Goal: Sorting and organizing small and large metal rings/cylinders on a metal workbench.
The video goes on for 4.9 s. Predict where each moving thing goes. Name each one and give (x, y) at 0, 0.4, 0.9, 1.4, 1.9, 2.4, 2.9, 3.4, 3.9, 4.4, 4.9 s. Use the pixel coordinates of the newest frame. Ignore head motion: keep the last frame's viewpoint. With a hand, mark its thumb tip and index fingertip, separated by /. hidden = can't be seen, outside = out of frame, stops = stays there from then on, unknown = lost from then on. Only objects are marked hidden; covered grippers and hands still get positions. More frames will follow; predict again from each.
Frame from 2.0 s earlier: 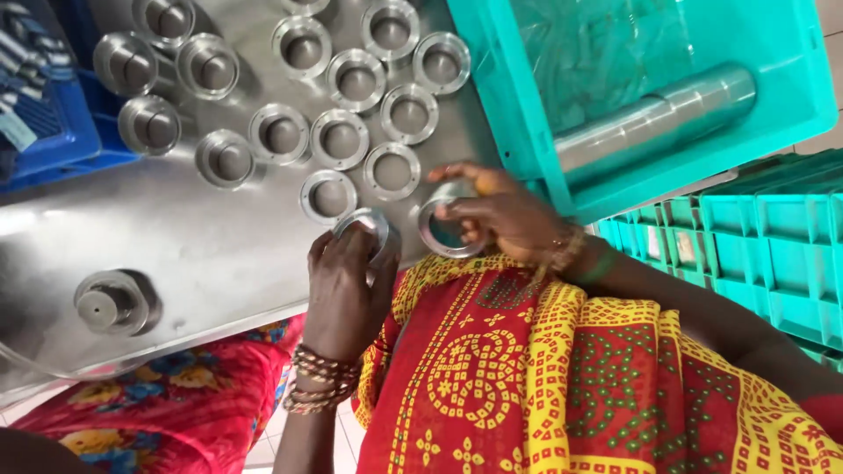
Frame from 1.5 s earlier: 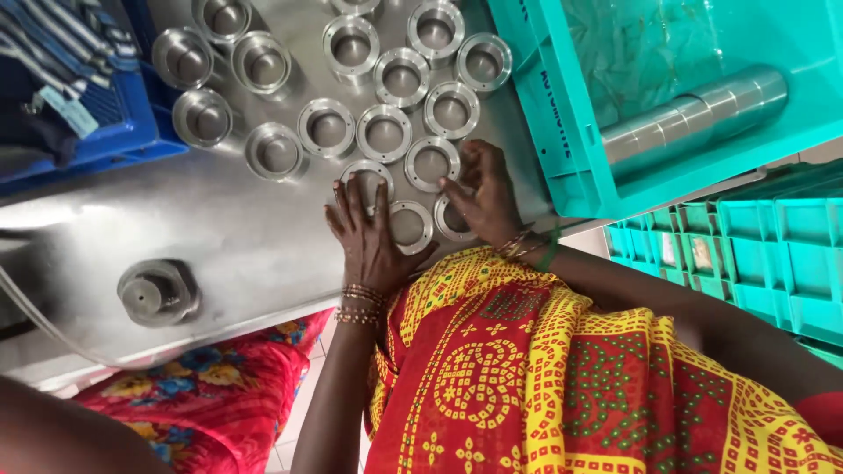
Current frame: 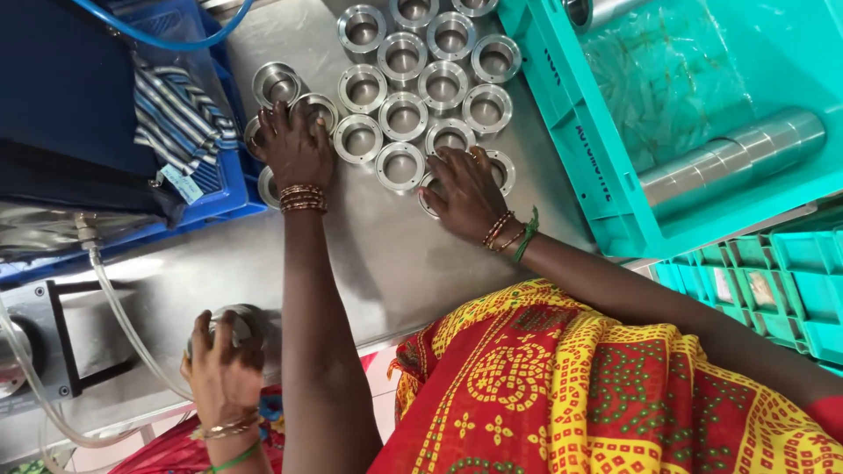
steel ring: (437, 198) (439, 205) (438, 196) (401, 176) (369, 159) (341, 144) stops
steel ring: (400, 166) (400, 166) (400, 166) (346, 147) (305, 140) (299, 124) (285, 122) stops
steel ring: (450, 138) (439, 140) (445, 135) (419, 123) (400, 114) (390, 113) stops
steel ring: (403, 116) (403, 116) (403, 116) (378, 110) (340, 109) (329, 92) stops
steel ring: hidden (303, 233) (304, 310) (325, 340) (325, 340) hidden hidden hidden hidden hidden hidden
steel ring: (263, 137) (269, 194) (268, 269) (273, 322) stops
steel ring: (314, 116) (309, 154) (317, 241) (320, 290) stops
steel ring: (277, 86) (261, 142) (270, 216) (275, 269) stops
steel ring: hidden hidden hidden hidden hidden hidden hidden (696, 2) (674, 15) (337, 193) (317, 186)
steel ring: hidden hidden hidden hidden hidden hidden hidden hidden (602, 36) (334, 213) (325, 209)
steel ring: hidden hidden hidden hidden hidden hidden hidden (770, 118) (816, 152) (442, 207) (416, 138)
steel ring: hidden hidden hidden hidden hidden hidden hidden (787, 134) outside (457, 190) (418, 165)
left hand: (320, 121)/(301, 99) (319, 170)/(291, 150) (313, 246)/(293, 230) (422, 192)/(359, 145) (377, 173)/(311, 131) (379, 164)/(310, 112) (455, 171)/(426, 138) outside (664, 14)/outside (362, 202)/(326, 156) (351, 216)/(341, 166)
right hand: (423, 193)/(430, 161) (424, 191)/(426, 156) (411, 175)/(431, 122) (366, 148)/(379, 105) (321, 131)/(341, 101) (603, 13)/(605, 2) (618, 25)/(606, 15) (778, 160)/(779, 138) (816, 186)/(793, 162) (445, 234)/(443, 212) (420, 193)/(413, 177)

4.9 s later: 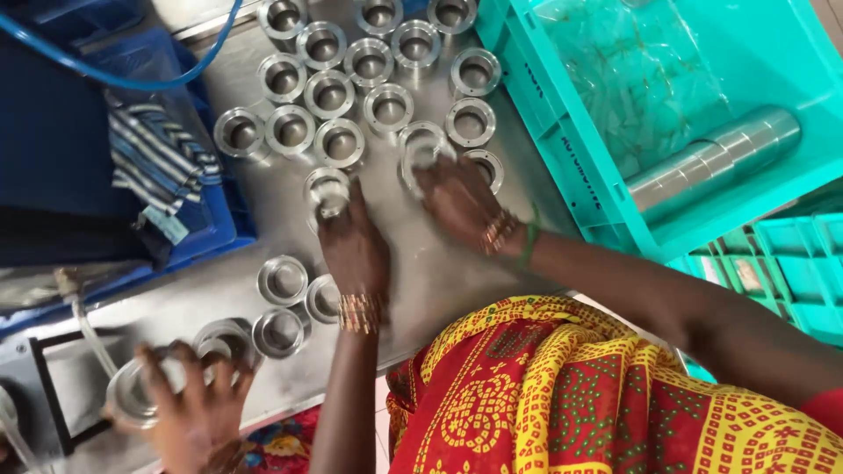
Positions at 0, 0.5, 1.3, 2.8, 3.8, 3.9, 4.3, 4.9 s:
steel ring: (332, 217) (390, 200) (394, 183) (370, 200) stops
steel ring: (427, 171) (436, 210) (445, 200) (416, 190) stops
steel ring: hidden hidden (714, 14) (430, 238) (410, 255) stops
steel ring: hidden hidden (737, 15) (452, 220) stops
left hand: (363, 221)/(354, 172) (408, 220)/(397, 184) (484, 216)/(444, 151) (417, 243)/(405, 224) (393, 271)/(390, 271) (388, 274)/(385, 275) (382, 284)/(380, 284) (388, 284)/(388, 283)
right hand: (429, 197)/(422, 182) (473, 181)/(471, 149) (705, 44)/(716, 34) (522, 230)/(526, 231) (433, 238)/(433, 235) (430, 241)/(433, 238) (418, 250)/(420, 245) (402, 257)/(407, 251)

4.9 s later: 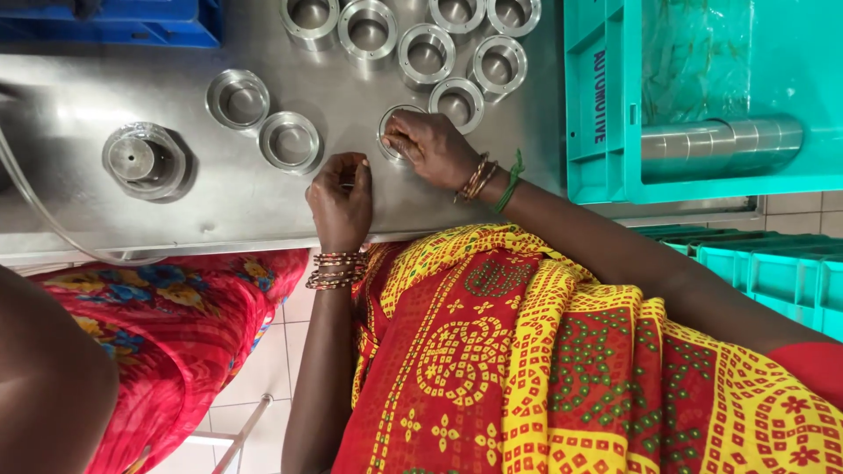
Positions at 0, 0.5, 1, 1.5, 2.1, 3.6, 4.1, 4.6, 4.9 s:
steel ring: (288, 141) (288, 141) (288, 141) (288, 141) (288, 141) (300, 170) (267, 184) stops
steel ring: (367, 29) (367, 29) (367, 29) (367, 29) (367, 29) (367, 29) (367, 29) (395, 52) (393, 51)
steel ring: (425, 53) (425, 53) (425, 53) (425, 53) (425, 53) (374, 165) (307, 207) stops
steel ring: (402, 133) (407, 135) (388, 189) (359, 190) (313, 263) stops
left hand: (363, 161)/(362, 161) (432, 178)/(420, 144) (376, 179)/(363, 170) (330, 181)/(306, 178) (426, 126)/(434, 102) (355, 174)/(329, 133) (370, 130)/(344, 101) (417, 98)/(407, 71) (415, 91)/(403, 67)
right hand: (388, 138)/(396, 133) (409, 106)/(415, 105) (449, 66)/(459, 67) (460, 66)/(464, 68) (442, 46)/(445, 49) (374, 31)/(387, 39) (372, 29)/(384, 31) (417, 25)/(425, 31) (416, 24)/(424, 28)

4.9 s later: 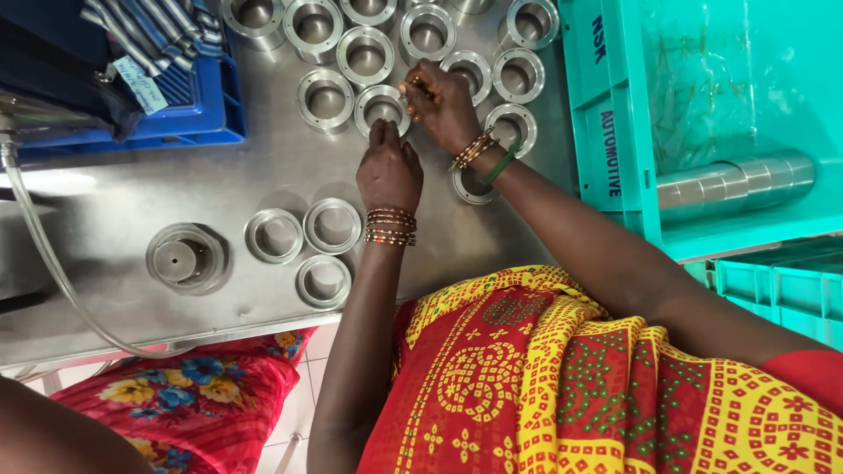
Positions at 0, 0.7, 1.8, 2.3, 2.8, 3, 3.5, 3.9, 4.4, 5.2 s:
steel ring: (365, 55) (365, 55) (365, 55) (365, 55) (365, 55) (365, 55) (365, 55) (365, 55) (374, 75) (403, 182)
steel ring: (324, 99) (324, 99) (317, 119) (323, 120) (276, 137) (271, 140) (280, 153) stops
steel ring: (382, 112) (374, 164) (309, 200) stops
left hand: (405, 143)/(393, 124) (374, 161)/(356, 153) (370, 154)/(339, 127) (357, 136)/(346, 130) (246, 153)/(267, 152) (247, 146)/(271, 153) (286, 155)/(265, 151) (399, 122)/(382, 93) (414, 114)/(397, 93) (393, 182)/(378, 160)
right hand: (402, 87)/(409, 89) (359, 84)/(361, 85) (309, 79)/(324, 79) (323, 76)/(337, 72) (395, 64)/(407, 61) (392, 68)/(405, 67) (360, 72)/(376, 73) (375, 53)/(387, 51) (375, 35)/(388, 33) (340, 38)/(346, 34)

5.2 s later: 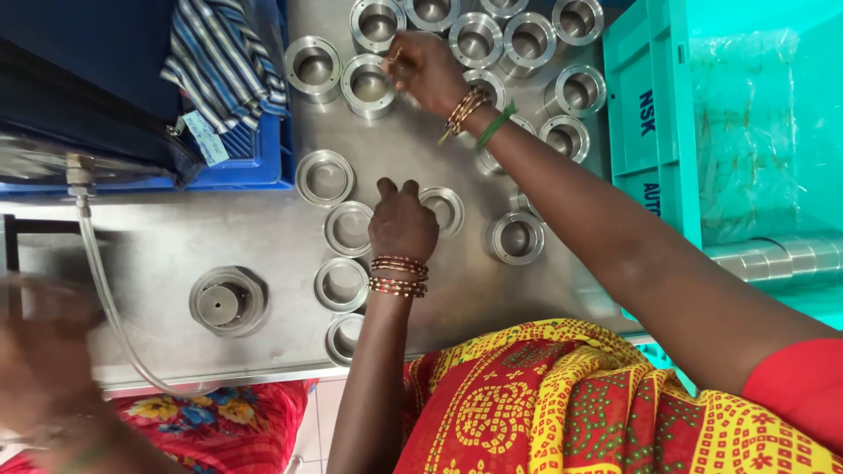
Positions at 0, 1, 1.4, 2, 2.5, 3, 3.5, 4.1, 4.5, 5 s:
steel ring: (439, 211) (427, 218) (427, 218) (427, 218) (427, 218) (427, 218) (427, 218) (494, 163) (440, 208) (383, 231)
steel ring: (369, 82) (360, 95) (400, 150) (378, 215) (365, 226) (365, 226) (365, 226) (433, 168) (392, 196) (341, 208)
steel ring: (312, 65) (312, 65) (312, 65) (312, 65) (312, 65) (303, 80) (369, 115) (458, 113) (420, 161) (382, 181)
left hand: (423, 207)/(410, 186) (415, 129)/(399, 115) (388, 131)/(398, 148) (369, 228)/(357, 191) (347, 136)/(322, 108) (366, 126)/(326, 85) (358, 99)/(353, 115) (495, 176)/(445, 128) (446, 228)/(410, 174) (400, 247)/(376, 195)
right hand: (385, 72)/(391, 69) (334, 73)/(344, 65) (327, 73)/(337, 71) (298, 78)/(308, 75) (292, 71)/(290, 68) (312, 53)/(323, 46) (421, 65)/(432, 66) (555, 187)/(557, 186) (529, 165)/(533, 166) (495, 167)/(504, 170)

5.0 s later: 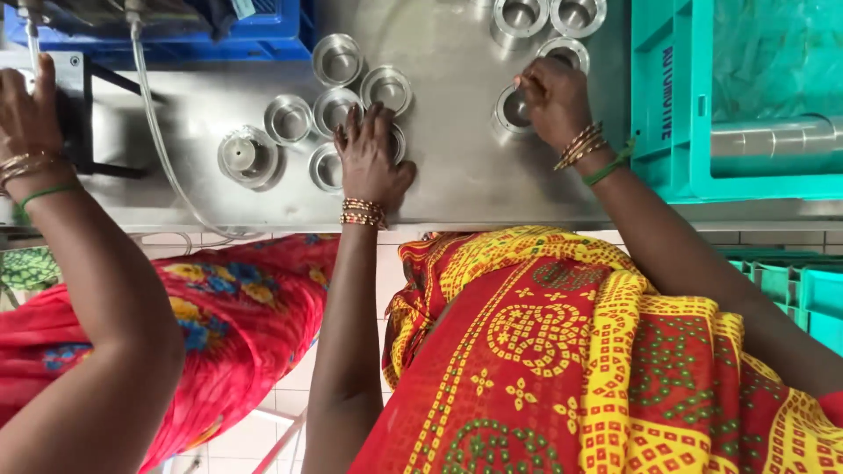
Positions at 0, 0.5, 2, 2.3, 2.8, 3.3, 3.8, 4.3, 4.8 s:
steel ring: (386, 90) (386, 90) (386, 90) (386, 90) (397, 81) stops
steel ring: (518, 108) (518, 108) (500, 160) (483, 159) (462, 135) stops
left hand: (404, 165)/(381, 105) (398, 158)/(379, 98) (496, 136)/(483, 153) (466, 153)/(466, 136) (452, 130)/(429, 77) (447, 130)/(437, 102) (450, 129)/(441, 102) (453, 129)/(439, 104) (567, 123)/(575, 91)
right hand: (517, 78)/(527, 83) (507, 108)/(513, 110) (549, 54)/(556, 62) (551, 53)/(560, 58) (595, 87)/(601, 88) (586, 84)/(589, 87) (600, 80)/(602, 86) (609, 46)/(616, 58) (616, 43)/(623, 53)

